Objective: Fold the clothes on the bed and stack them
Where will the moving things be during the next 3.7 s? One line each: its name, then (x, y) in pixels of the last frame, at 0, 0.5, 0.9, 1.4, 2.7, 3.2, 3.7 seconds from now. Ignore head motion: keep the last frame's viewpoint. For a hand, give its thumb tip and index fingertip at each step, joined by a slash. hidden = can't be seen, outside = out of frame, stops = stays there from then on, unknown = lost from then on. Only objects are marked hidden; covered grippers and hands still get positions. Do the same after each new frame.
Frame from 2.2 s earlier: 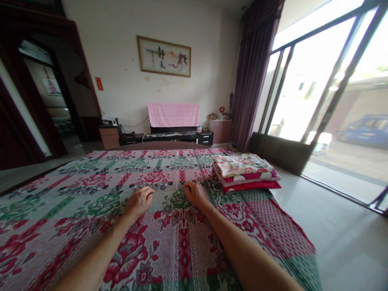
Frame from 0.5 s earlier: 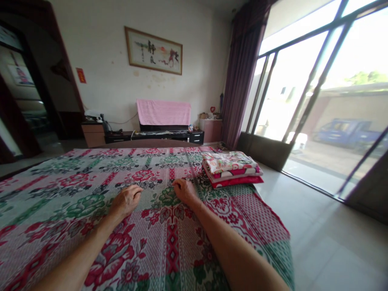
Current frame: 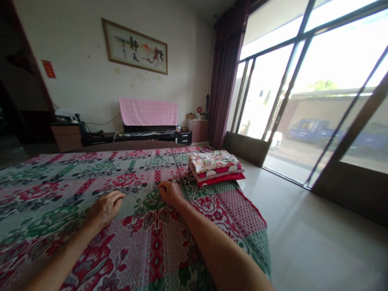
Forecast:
white cartoon-print garment: (213, 161) (213, 161) (213, 161) (211, 161) (199, 150) (127, 148) (113, 167)
magenta garment with yellow trim: (218, 171) (218, 171) (218, 171) (214, 172) (201, 168) (162, 143) (125, 173)
red garment: (221, 179) (221, 179) (221, 179) (208, 183) (196, 174) (133, 174) (132, 179)
left hand: (121, 199)/(126, 198) (124, 196)/(128, 194) (183, 176)/(182, 175) (196, 166)/(194, 172) (186, 164)/(185, 159) (119, 167)/(117, 163) (91, 181)/(92, 180)
right hand: (162, 188)/(157, 188) (177, 163)/(172, 161) (225, 155)/(234, 147) (223, 162)/(232, 168) (207, 158)/(216, 154) unknown

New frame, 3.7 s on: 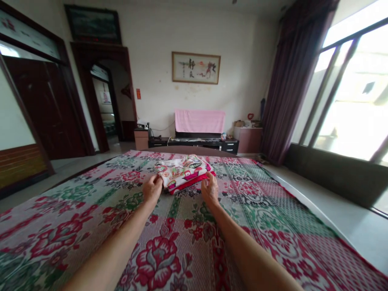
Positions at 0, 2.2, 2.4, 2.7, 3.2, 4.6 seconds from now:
white cartoon-print garment: (179, 169) (151, 168) (153, 168) (150, 168) (145, 174) (135, 179)
magenta garment with yellow trim: (189, 177) (159, 177) (161, 177) (155, 180) (170, 164) (170, 164)
red garment: (191, 183) (147, 185) (150, 184) (168, 179) stops
left hand: (162, 177)/(161, 176) (132, 172)/(133, 171) (132, 173)/(128, 173) (132, 175)/(132, 171) (131, 187)/(133, 188) (129, 194)/(138, 186)
right hand: (205, 180)/(205, 173) (176, 179)/(178, 171) (178, 177)/(184, 167) (171, 179)/(171, 167) (165, 185)/(163, 183) (159, 184)/(152, 184)

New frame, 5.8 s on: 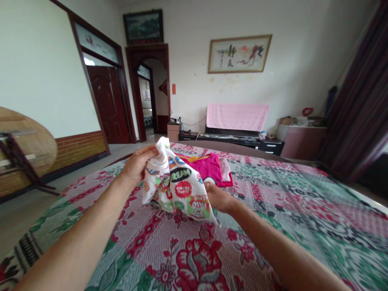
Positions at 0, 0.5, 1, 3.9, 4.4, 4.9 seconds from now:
white cartoon-print garment: (178, 186) (185, 188) (189, 195) hidden (120, 167) (120, 167)
magenta garment with yellow trim: (206, 167) (206, 167) (206, 167) (206, 167) (187, 167) (189, 167)
left hand: (159, 149)/(161, 150) (148, 155)/(148, 156) (170, 186)/(173, 182) unknown
right hand: (193, 191)/(194, 196) (220, 163)/(221, 168) (223, 162)/(220, 161) (148, 192)/(138, 189) (202, 169)/(204, 158) (208, 164)/(204, 161)

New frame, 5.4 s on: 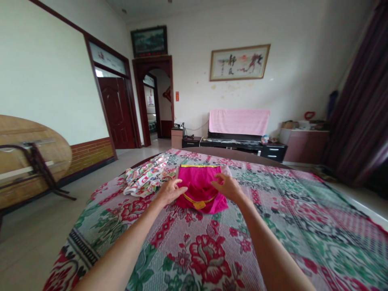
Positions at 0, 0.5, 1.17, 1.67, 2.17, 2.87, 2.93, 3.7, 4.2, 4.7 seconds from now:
white cartoon-print garment: (147, 175) (147, 175) (147, 175) (147, 175) (147, 175) (147, 175) (147, 175) (169, 217) (149, 164) hidden
magenta garment with yellow trim: (200, 189) (200, 189) (205, 189) (181, 185) (147, 163) (145, 175) (146, 176) (161, 187) (142, 134) hidden
left hand: (185, 187)/(182, 181) (181, 194)/(181, 190) (187, 206)/(186, 209) (153, 152)/(158, 149) (131, 167)/(134, 163) (152, 189)/(145, 183) (151, 189)/(146, 186) (155, 181)/(157, 176) (142, 140)/(142, 135) unknown
right hand: (213, 182)/(214, 182) (225, 197)/(220, 196) (235, 190)/(233, 191) (175, 150)/(172, 152) (173, 166)/(169, 166) (158, 202)/(150, 203) (161, 199)/(154, 198) (198, 186)/(194, 181) (188, 196)/(182, 194) (186, 199)/(179, 199)

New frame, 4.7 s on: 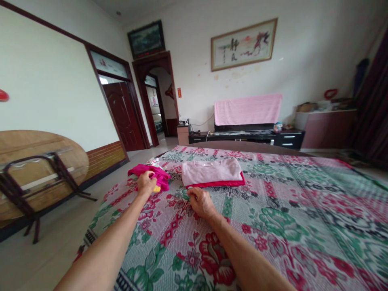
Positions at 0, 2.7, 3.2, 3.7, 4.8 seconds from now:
white cartoon-print garment: hidden (163, 147) (165, 164) stops
magenta garment with yellow trim: hidden (146, 160) (155, 172) (151, 173) (151, 175)
pale pink garment: (212, 171) (212, 171) (212, 171) (212, 171) (204, 177)
right hand: (193, 196)/(186, 196) (196, 193)/(190, 193) (187, 199)/(179, 191) (160, 203)/(158, 190) (213, 177)/(209, 175)

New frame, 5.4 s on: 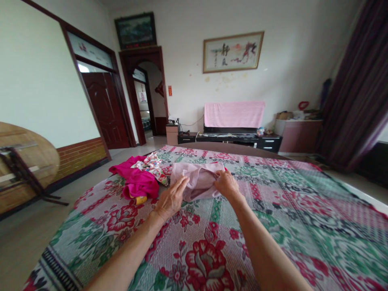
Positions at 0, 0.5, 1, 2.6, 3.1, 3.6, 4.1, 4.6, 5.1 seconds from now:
pale pink garment: (196, 180) (196, 180) (190, 176) (146, 98) (140, 172) (142, 173) (142, 178) stops
red garment: (227, 171) (227, 171) (227, 171) (227, 171) (227, 171) (227, 171) (201, 179) (203, 180) (205, 182)
left hand: (179, 193)/(188, 178) (174, 193)/(180, 189) (163, 175)/(169, 172) (124, 114)/(131, 113) (120, 192)/(126, 193) (118, 191)/(120, 181) (171, 188)/(178, 180) (173, 193)/(175, 180) (179, 193)/(183, 178)
right hand: (218, 181)/(216, 174) (223, 179)/(217, 178) (214, 188)/(209, 178) (151, 33)/(141, 30) (150, 185)/(146, 184) (149, 200)/(146, 193) (203, 186)/(199, 179) (195, 194)/(190, 187) (195, 185)/(196, 191)

